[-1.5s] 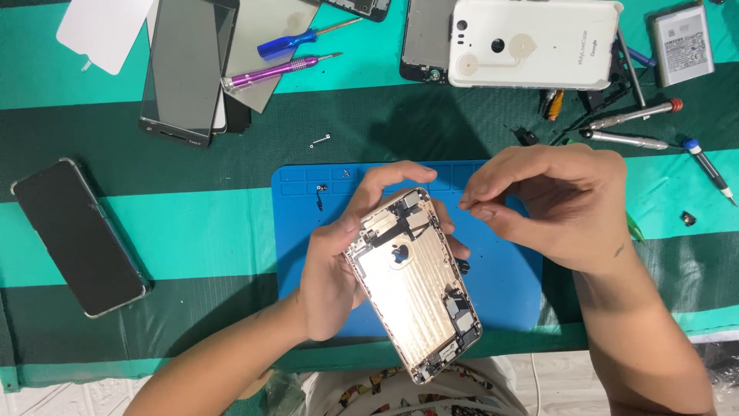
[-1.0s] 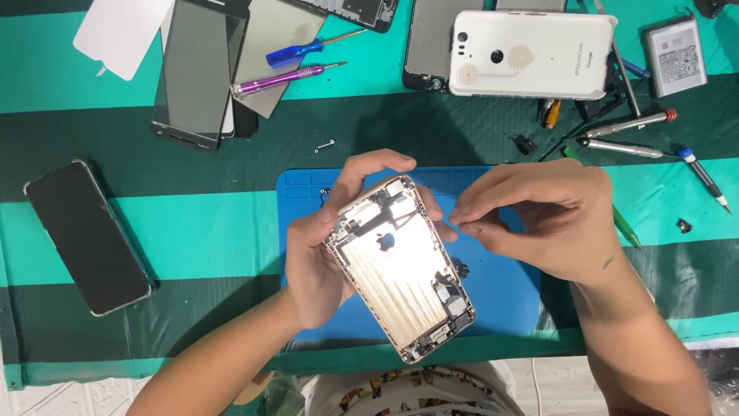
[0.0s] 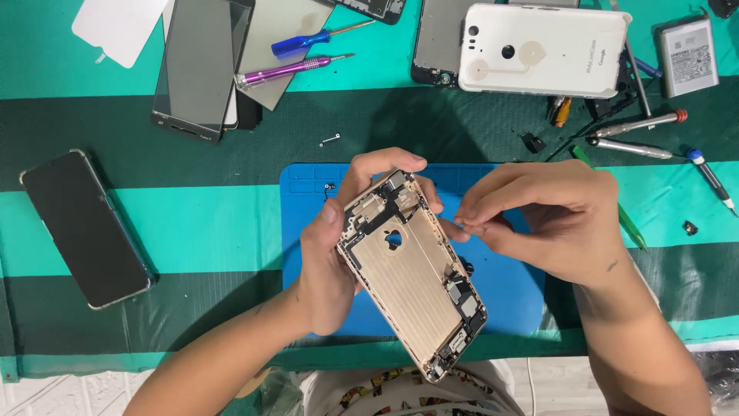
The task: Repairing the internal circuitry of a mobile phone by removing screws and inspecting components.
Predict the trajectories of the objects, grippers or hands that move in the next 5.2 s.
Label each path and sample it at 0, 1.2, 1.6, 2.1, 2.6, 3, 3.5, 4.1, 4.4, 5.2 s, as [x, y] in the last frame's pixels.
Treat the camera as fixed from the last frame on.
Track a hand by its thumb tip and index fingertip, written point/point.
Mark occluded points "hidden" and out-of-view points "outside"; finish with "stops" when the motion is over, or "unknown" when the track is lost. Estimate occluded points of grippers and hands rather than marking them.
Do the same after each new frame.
gold iPhone rear housing: [411, 274] [408, 273] [407, 275] [404, 271] [389, 262] [328, 227] [260, 205] [324, 235] [351, 259] [397, 299]
black precision screwdriver: [465, 266] [465, 266] [465, 266] [465, 266] [465, 266] [465, 266] [428, 253] [437, 244] [485, 220] [484, 254]
left hand: [331, 201]/[422, 170] [333, 202]/[424, 174] [337, 192]/[426, 178] [338, 182]/[423, 176] [316, 171]/[410, 162] [245, 141]/[345, 113] [136, 108]/[272, 70] [243, 136]/[347, 120] [296, 177]/[385, 150] [422, 219]/[449, 232]
right hand: [471, 227]/[472, 220] [466, 222]/[466, 217] [471, 226]/[472, 222] [470, 201]/[469, 196] [482, 239]/[471, 236] [482, 241]/[476, 236] [426, 274]/[433, 252] [442, 253]/[447, 236] [495, 242]/[500, 219] [497, 258]/[484, 237]

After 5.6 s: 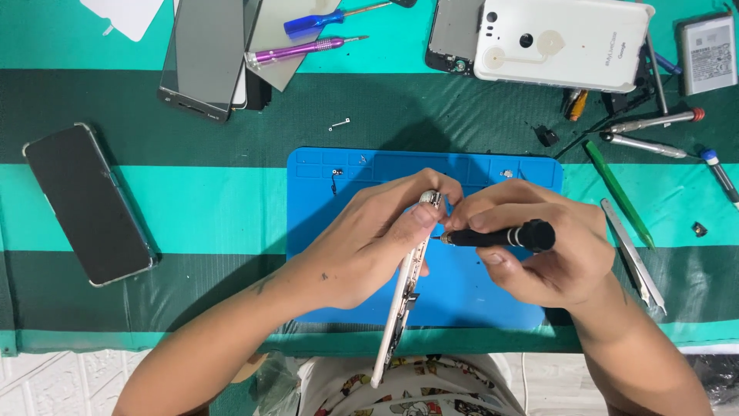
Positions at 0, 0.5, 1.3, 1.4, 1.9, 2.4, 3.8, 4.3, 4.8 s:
gold iPhone rear housing: [406, 288] [406, 290] [402, 289] [402, 289] [397, 287] [392, 286] stops
black precision screwdriver: [494, 237] [484, 232] [480, 232] [484, 231] [508, 230] [518, 231] [522, 243] [520, 244] [518, 254]
left hand: [437, 205]/[455, 222] [436, 209]/[457, 223] [429, 204]/[457, 221] [429, 204]/[456, 221] [418, 189]/[466, 216] [409, 180]/[468, 210] [396, 176]/[455, 199] stops
right hand: [486, 250]/[485, 224] [474, 247]/[490, 221] [468, 247]/[485, 217] [472, 247]/[491, 217] [488, 233]/[509, 213] [504, 233]/[532, 213] [500, 237]/[538, 228] [500, 240]/[539, 230] [501, 253]/[548, 273]

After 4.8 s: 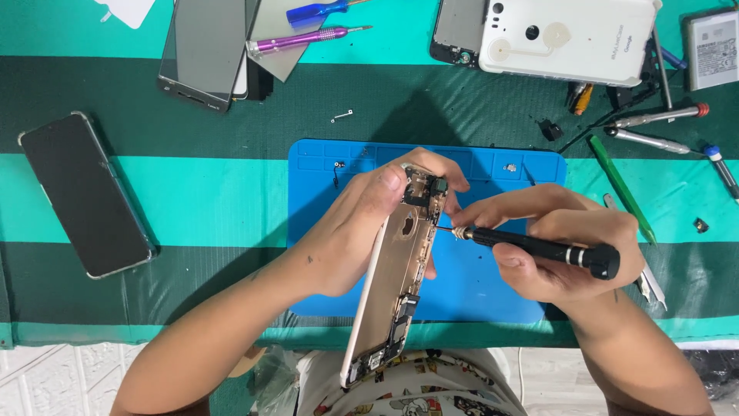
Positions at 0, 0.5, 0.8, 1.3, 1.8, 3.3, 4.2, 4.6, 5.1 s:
gold iPhone rear housing: [394, 275] [393, 273] [393, 273] [394, 277] [403, 285] stops
black precision screwdriver: [530, 245] [525, 252] [524, 253] [536, 228] [492, 235] [469, 227] [461, 220] stops
left hand: [401, 168]/[459, 193] [399, 166]/[462, 192] [400, 167]/[462, 191] [413, 175]/[464, 199] [441, 200]/[459, 215] [440, 196]/[459, 213] [446, 198]/[463, 208] [450, 206]/[464, 210] [450, 204]/[462, 210]
right hand: [505, 247]/[552, 267] [501, 259]/[539, 247] [502, 263]/[538, 258] [521, 243]/[550, 204] [487, 257]/[533, 222] [462, 241]/[491, 222] [460, 230]/[477, 205] stops

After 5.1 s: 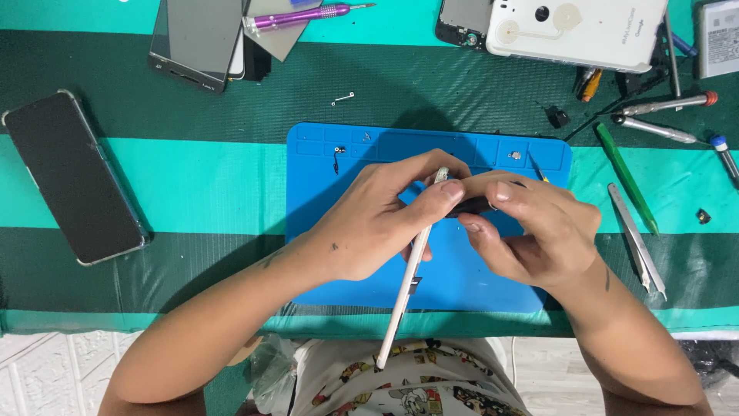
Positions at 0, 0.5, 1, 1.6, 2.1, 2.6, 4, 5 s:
right hand: [468, 216]/[491, 192] [468, 216]/[494, 195] [462, 220]/[489, 200] [464, 223]/[498, 202] [468, 225]/[506, 201] [467, 222]/[507, 199] [465, 218]/[503, 195] [469, 218]/[478, 203]

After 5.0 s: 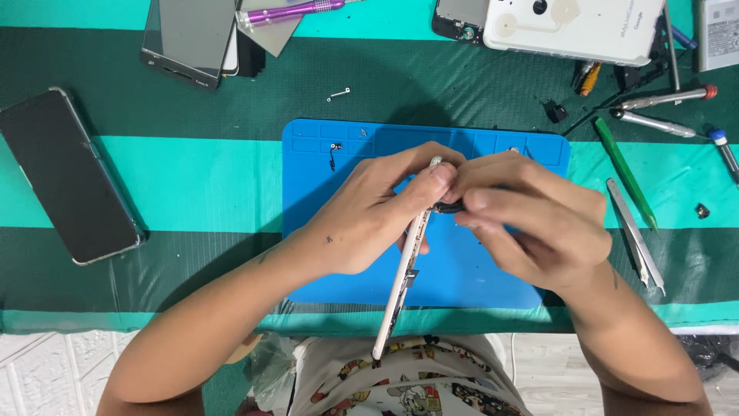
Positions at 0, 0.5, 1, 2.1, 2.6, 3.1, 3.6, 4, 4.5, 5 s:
gold iPhone rear housing: [406, 261] [408, 249] [409, 246] [410, 246] [410, 245] [414, 247] [417, 248] [419, 250] [389, 285] [362, 281]
black precision screwdriver: [456, 207] [445, 201] [439, 201] [439, 202] [439, 204] [449, 203] [438, 202] [474, 200] [565, 154] [546, 155]
left hand: [448, 172]/[468, 186] [439, 160]/[460, 176] [435, 152]/[453, 177] [439, 156]/[456, 178] [439, 154]/[455, 178] [442, 156]/[454, 180] [443, 155]/[458, 178] [442, 156]/[454, 180] [404, 194]/[450, 184] [352, 228]/[339, 195]
right hand: [465, 213]/[474, 197] [470, 210]/[462, 198] [466, 218]/[452, 202] [458, 221]/[452, 205] [449, 224]/[452, 209] [457, 222]/[462, 200] [459, 224]/[449, 206] [485, 205]/[487, 171] [614, 127]/[614, 77] [589, 131]/[588, 88]

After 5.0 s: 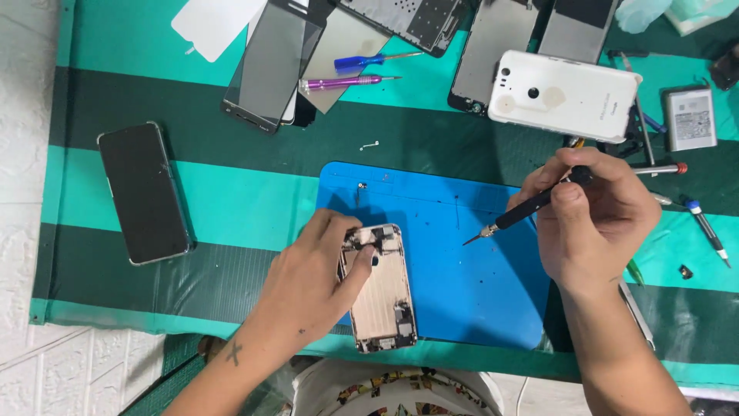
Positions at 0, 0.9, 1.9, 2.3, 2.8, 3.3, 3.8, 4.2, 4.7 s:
black precision screwdriver: [531, 205] [524, 200] [536, 206] [531, 224] [525, 232] [523, 229] [523, 217] [537, 215] [532, 209]
tiny thin metal bracket: hidden hidden [426, 187] [426, 195] [431, 198] [430, 196] [436, 196] [448, 195] [446, 196]
left hand: [370, 252]/[360, 226] [320, 170]/[320, 180] [425, 191]/[436, 192] [426, 199]/[435, 200] [427, 200]/[434, 200] [424, 198]/[433, 196] [421, 199]/[428, 184] [333, 217]/[326, 209] [358, 260]/[343, 239]
right hand: [562, 188]/[562, 157] [557, 183]/[556, 157] [567, 220]/[605, 203] [559, 240]/[603, 241] [543, 243]/[593, 255] [536, 236]/[588, 252] [551, 236]/[591, 236] [564, 235]/[607, 225] [562, 226]/[594, 201]

